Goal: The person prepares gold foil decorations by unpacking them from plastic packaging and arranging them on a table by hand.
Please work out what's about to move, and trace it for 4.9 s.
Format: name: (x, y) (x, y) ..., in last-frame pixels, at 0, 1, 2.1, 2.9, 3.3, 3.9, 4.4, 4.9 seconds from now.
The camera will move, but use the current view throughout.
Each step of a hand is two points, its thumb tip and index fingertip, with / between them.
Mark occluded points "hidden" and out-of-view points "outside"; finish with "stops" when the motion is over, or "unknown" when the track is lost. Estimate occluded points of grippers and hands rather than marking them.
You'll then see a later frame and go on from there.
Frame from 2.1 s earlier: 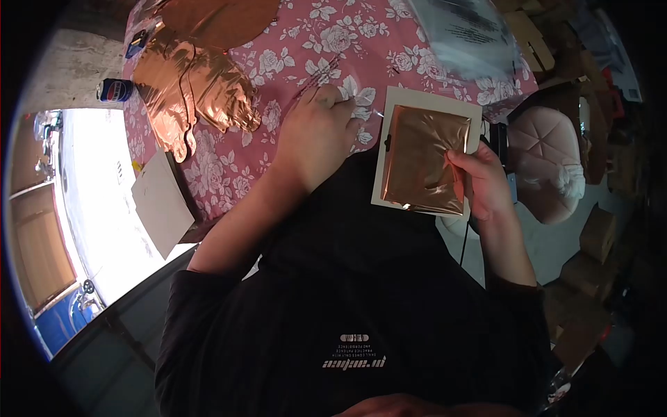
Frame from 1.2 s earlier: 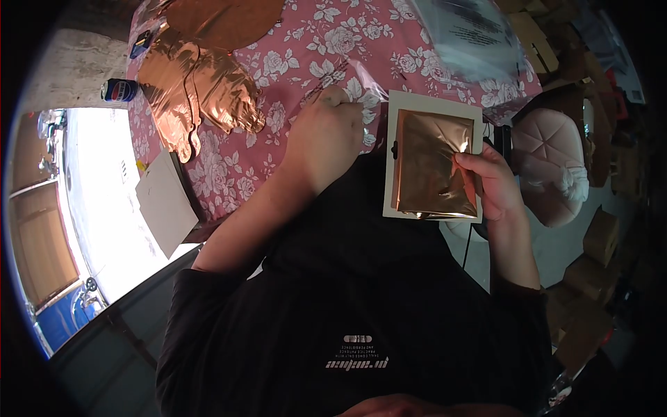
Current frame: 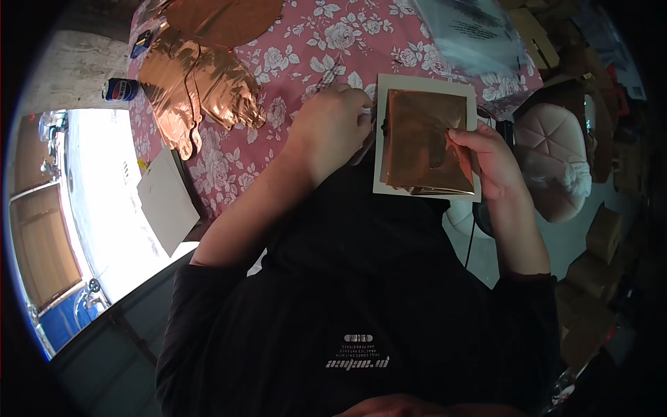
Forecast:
folded gold foil on backing card: (427, 140) (420, 130) (400, 118) (412, 91) (357, 89) (339, 127) stops
clear plastic bag: (331, 85) (329, 101) (334, 102) (352, 75) (323, 71) (313, 104) stops
left hand: (362, 116)/(363, 105) (371, 130)/(371, 116) (374, 118)/(379, 98) (311, 110)/(296, 109) (307, 100)/(311, 74) (294, 140)/(305, 121) (302, 149)/(315, 139) (307, 153)/(316, 131)
right hand: (454, 134)/(446, 125) (442, 125)/(441, 117) (416, 118)/(420, 107) (447, 101)/(449, 98) (408, 116)/(404, 92) (371, 174)/(368, 158) (386, 170)/(379, 146) (389, 162)/(382, 149)

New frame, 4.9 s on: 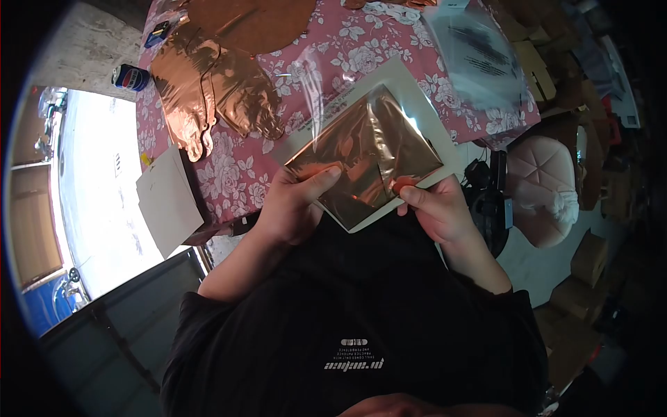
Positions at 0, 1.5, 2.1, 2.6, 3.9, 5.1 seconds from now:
folded gold foil on backing card: (366, 152) (368, 150) (367, 150) (363, 140) (352, 120) (339, 111)
clear plastic bag: (345, 124) (350, 121) (350, 122) (352, 123) (348, 117) (336, 109)
left hand: (331, 171)/(340, 151) (337, 174)/(346, 167) (332, 180)/(337, 174) (336, 166)/(339, 133) (334, 153)/(342, 128) (335, 166)/(344, 141)
right hand: (405, 187)/(399, 174) (441, 148)/(432, 140) (442, 139)/(430, 138) (419, 178)/(412, 136) (367, 174)/(376, 144) (374, 158)/(386, 159)

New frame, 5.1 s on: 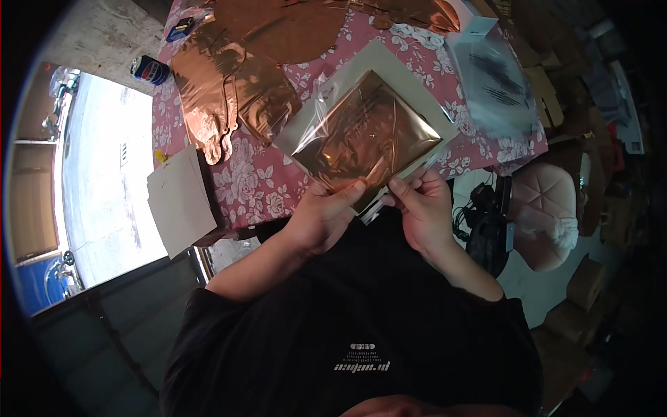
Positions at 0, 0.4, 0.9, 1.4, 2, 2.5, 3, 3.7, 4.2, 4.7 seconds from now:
folded gold foil on backing card: (366, 132) (378, 148) (378, 169) (376, 168) (374, 167) (371, 171) (361, 162) (361, 169) (358, 135) (365, 127)
clear plastic bag: (364, 130) (378, 148) (377, 168) (374, 167) (372, 166) (369, 170) (360, 162) (361, 168) (361, 133) (368, 125)
left hand: (359, 186)/(369, 161) (281, 132)/(305, 114) (327, 133)/(334, 134) (314, 132)/(323, 137) (312, 133)/(326, 140) (321, 158)/(331, 155) (329, 167)/(332, 151) (343, 186)/(333, 157) (343, 151)/(327, 108) (405, 175)/(395, 124)
right hand: (395, 180)/(406, 182) (412, 189)/(418, 178) (416, 204)/(415, 187) (414, 196)/(412, 191) (426, 176)/(419, 182) (408, 193)/(407, 168) (391, 211)/(396, 172) (397, 183)/(399, 158) (459, 107)/(465, 90) (476, 2)/outside

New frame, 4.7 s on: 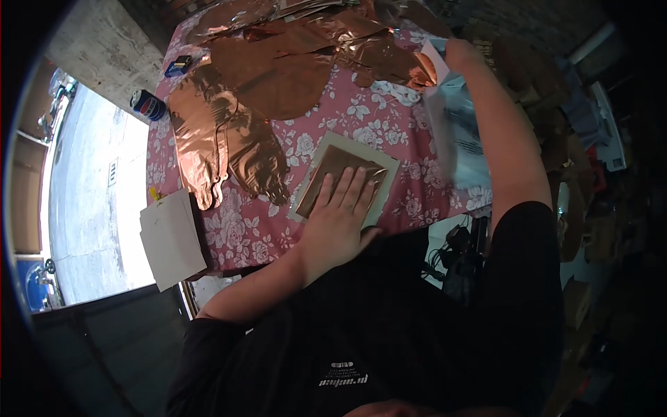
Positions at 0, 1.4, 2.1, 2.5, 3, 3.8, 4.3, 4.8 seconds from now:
folded gold foil on backing card: (343, 183) (341, 186) (341, 186) (341, 186) (341, 186) (351, 216) (346, 201) (343, 230)
clear plastic bag: (345, 183) (346, 190) (344, 187) (343, 187) (344, 188) (352, 217) (346, 202) (341, 231)
left hand: (378, 228)/(369, 183) (370, 220)/(378, 188) (375, 226)/(378, 192) (374, 226)/(376, 191) (371, 224)/(378, 190) (380, 189)/(387, 163) (327, 166)/(326, 159) (301, 196)/(305, 184)
right hand: (454, 54)/(450, 51) (416, 197)/(420, 190) (402, 179)/(405, 168) (401, 187)/(403, 176) (402, 192)/(402, 180) (386, 251)/(394, 233) (389, 225)/(406, 187) (382, 199)/(383, 184)

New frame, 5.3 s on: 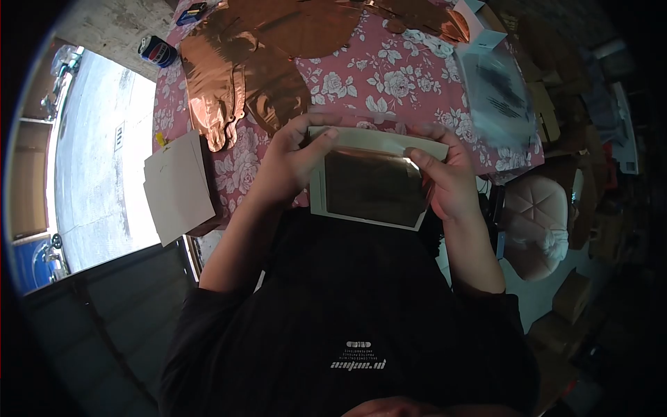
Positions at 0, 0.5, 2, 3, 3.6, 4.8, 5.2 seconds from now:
folded gold foil on backing card: (374, 181) (375, 180) (375, 195) (396, 168) (379, 170) (366, 208) (363, 214)
clear plastic bag: (374, 178) (376, 177) (380, 194) (396, 165) (376, 168) (361, 206) (358, 213)
thin adhesive backing strip: (375, 119) (379, 118) (389, 141) (241, 259) hidden hidden hidden
left hand: (334, 130)/(338, 126) (329, 118)/(313, 94) (393, 147)/(397, 138) (245, 249)/(246, 246) (252, 248)/(256, 240) (295, 161)/(314, 148) (293, 175)/(307, 172)
right hand: (415, 150)/(415, 129) (417, 149)/(417, 129) (392, 178)/(391, 146) (446, 142)/(448, 122) (432, 137)/(432, 114) (417, 154)/(412, 144) (414, 164)/(406, 158)

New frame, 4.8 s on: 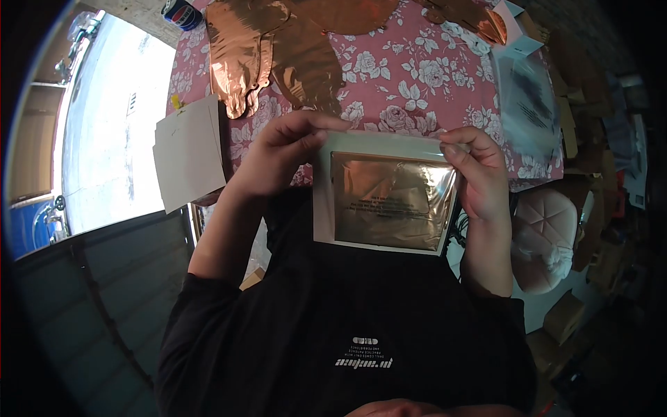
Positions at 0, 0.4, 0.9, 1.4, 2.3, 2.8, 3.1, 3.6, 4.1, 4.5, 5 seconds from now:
folded gold foil on backing card: (389, 195) (384, 202) (381, 205) (378, 175) (375, 139) (365, 96) (368, 100) (380, 106) (427, 30) outside outside
clear plastic bag: (387, 193) (382, 200) (379, 203) (378, 172) (375, 136) (364, 95) (368, 99) (381, 105) (427, 30) outside outside
left hand: (323, 136)/(344, 125) (317, 150)/(333, 150) (330, 154)/(339, 146) (341, 130)/(342, 94) (336, 112)/(331, 106) (331, 118)/(335, 98) (340, 126)/(346, 118) (332, 110)/(336, 118) (315, 150)/(309, 125) (322, 148)/(314, 118) (321, 150)/(318, 120)
right hand: (449, 147)/(445, 136) (446, 157)/(438, 150) (454, 168)/(445, 160) (445, 130)/(448, 101) (436, 124)/(434, 118) (438, 114)/(437, 106) (427, 128)/(432, 109) (423, 138)/(429, 115) (461, 61)/(464, 48) outside outside

